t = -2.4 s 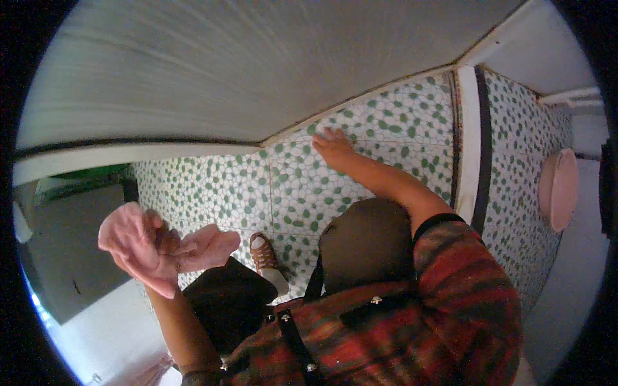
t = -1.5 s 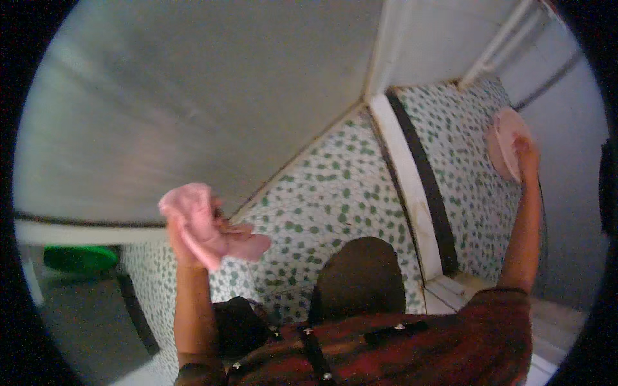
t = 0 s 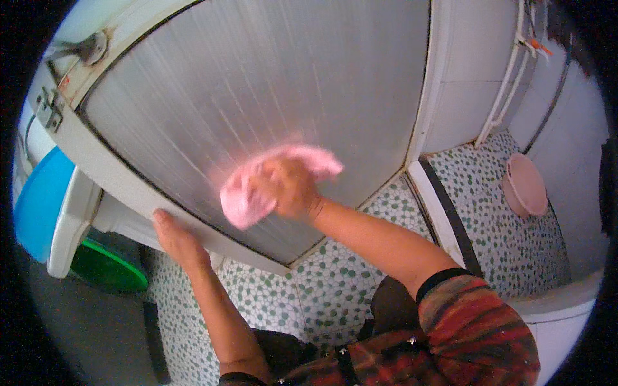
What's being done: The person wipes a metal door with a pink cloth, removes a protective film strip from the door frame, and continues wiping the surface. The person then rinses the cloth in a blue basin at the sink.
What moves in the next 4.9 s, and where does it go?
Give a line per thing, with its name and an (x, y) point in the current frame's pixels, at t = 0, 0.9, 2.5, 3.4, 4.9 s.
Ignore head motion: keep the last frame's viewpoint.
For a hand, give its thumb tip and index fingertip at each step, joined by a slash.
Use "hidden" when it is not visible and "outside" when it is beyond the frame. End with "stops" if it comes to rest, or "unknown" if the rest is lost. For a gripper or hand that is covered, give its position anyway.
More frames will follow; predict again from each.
pink cloth: (266, 181) (304, 173) hidden (387, 156) (387, 166)
left hand: (158, 214)/(170, 208) (153, 209)/(160, 203) (133, 218)/(131, 215) (136, 224)/(135, 217) (139, 235)/(130, 226)
right hand: (262, 188)/(255, 180) (310, 170)/(306, 166) (420, 73)/(429, 61) (379, 160)/(384, 155) (376, 169)/(384, 159)

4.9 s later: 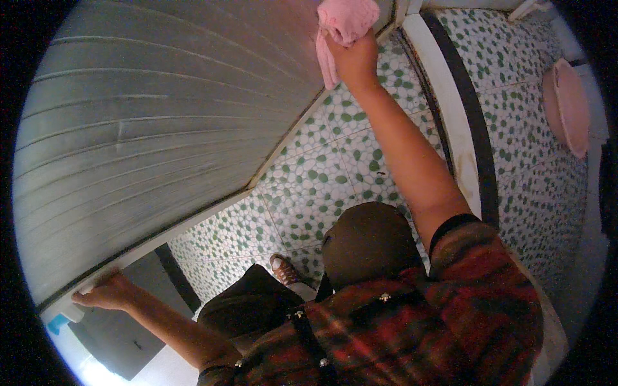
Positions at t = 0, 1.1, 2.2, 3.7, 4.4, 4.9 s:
pink cloth: (343, 24) (398, 61) (359, 32) (351, 41) stops
left hand: (76, 287)/(74, 269) (87, 291)/(84, 279) (84, 306)/(83, 280) (75, 285)/(74, 266) (79, 285)/(74, 272) (74, 274)/(73, 266)
right hand: (321, 32)/(335, 13) (398, 68)/(392, 47) (339, 41)/(352, 26) (332, 45)/(346, 33) (333, 48)/(341, 36) (329, 53)/(339, 45)

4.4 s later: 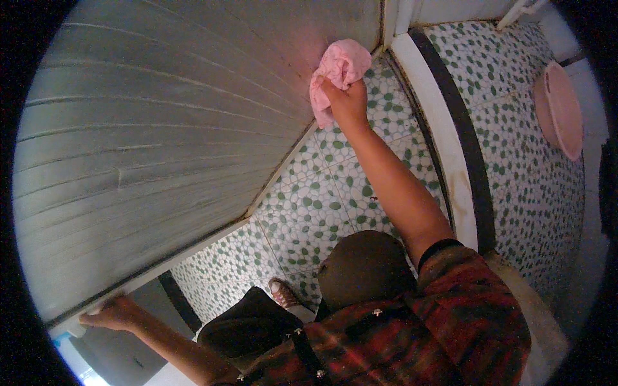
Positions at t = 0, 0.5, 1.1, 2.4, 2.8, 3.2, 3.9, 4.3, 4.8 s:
pink cloth: (337, 71) (335, 71) (357, 84) (360, 5) (363, 37) (356, 18) (360, 45) (362, 16) outside
left hand: (83, 305)/(78, 292) (78, 295)/(77, 287) (81, 301)/(84, 284) (89, 317)/(89, 296) (84, 305)/(83, 287) (85, 307)/(83, 293) (85, 302)/(83, 287) (90, 316)/(86, 294) (90, 315)/(92, 299)
right hand: (320, 79)/(329, 65) (318, 81)/(328, 73) (361, 86)/(347, 73) (340, 15)/(351, 1) (345, 44)/(357, 35) (334, 25)/(348, 12) (344, 52)/(357, 41) (340, 24)/(353, 14) outside

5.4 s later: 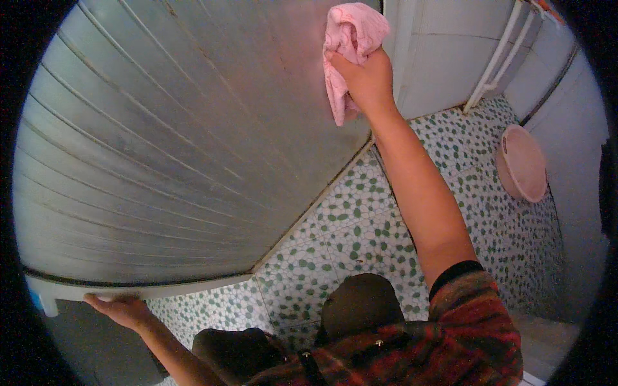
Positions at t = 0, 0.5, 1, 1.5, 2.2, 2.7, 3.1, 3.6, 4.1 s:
pink cloth: (351, 41) (349, 58) (352, 81) (357, 132) (357, 143) (333, 37) (305, 19) (331, 43) (321, 29)
left hand: (90, 297)/(93, 286) (98, 286)/(93, 282) (85, 284)/(86, 271) (83, 269)/(82, 261) (91, 276)/(99, 259) (95, 267)/(101, 253) (96, 266)/(102, 254) (99, 270)/(99, 264) (99, 254)/(108, 243)
right hand: (330, 55)/(341, 43) (330, 65)/(343, 56) (331, 86)/(342, 80) (345, 136)/(358, 127) (356, 142)/(353, 117) (309, 46)/(327, 33) (276, 29)/(299, 17) (311, 50)/(329, 36) (296, 28)/(315, 14)

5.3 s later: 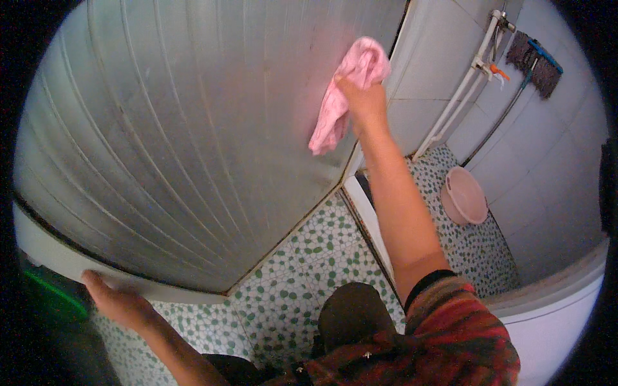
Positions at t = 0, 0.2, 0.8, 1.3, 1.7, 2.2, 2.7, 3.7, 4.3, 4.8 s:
pink cloth: (351, 83) (338, 112) (366, 35) (348, 29) (348, 35) (338, 72) (332, 137) (347, 29) (351, 56) (340, 70)
left hand: (85, 274)/(94, 260) (88, 265)/(93, 252) (89, 262)/(102, 260) (93, 263)/(108, 266) (100, 269)/(99, 259) (88, 276)/(94, 263) (93, 262)/(105, 255) (97, 261)/(110, 262) (91, 275)/(103, 264) (93, 263)/(103, 258)
right hand: (339, 79)/(347, 75) (327, 114)/(337, 111) (349, 26)/(362, 18) (328, 22)/(338, 15) (328, 23)/(343, 12) (318, 67)/(335, 62) (327, 134)/(330, 123) (331, 22)/(345, 15) (334, 55)/(345, 41) (327, 60)/(336, 51)

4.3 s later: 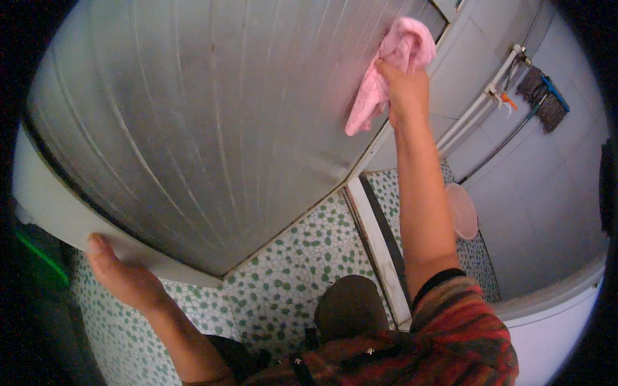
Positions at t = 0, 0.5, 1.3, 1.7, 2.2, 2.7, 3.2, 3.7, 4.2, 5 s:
pink cloth: (393, 65) (384, 75) (385, 65) (356, 114) (323, 175) (335, 178) (348, 168) (338, 155) (316, 183) (307, 198)
left hand: (92, 240)/(106, 229) (95, 225)/(106, 222) (85, 244)/(84, 233) (77, 242)/(75, 232) (84, 219)/(90, 209) (87, 232)/(98, 220) (87, 237)/(97, 222) (81, 234)/(78, 225) (82, 220)/(81, 208) (86, 228)/(94, 210)
right hand: (380, 61)/(389, 51) (376, 64)/(382, 58) (373, 52)/(384, 41) (344, 108)/(355, 100) (312, 177)/(319, 170) (333, 177)/(332, 165) (340, 168)/(345, 161) (325, 155)/(330, 153) (303, 189)/(313, 180) (299, 202)/(304, 198)

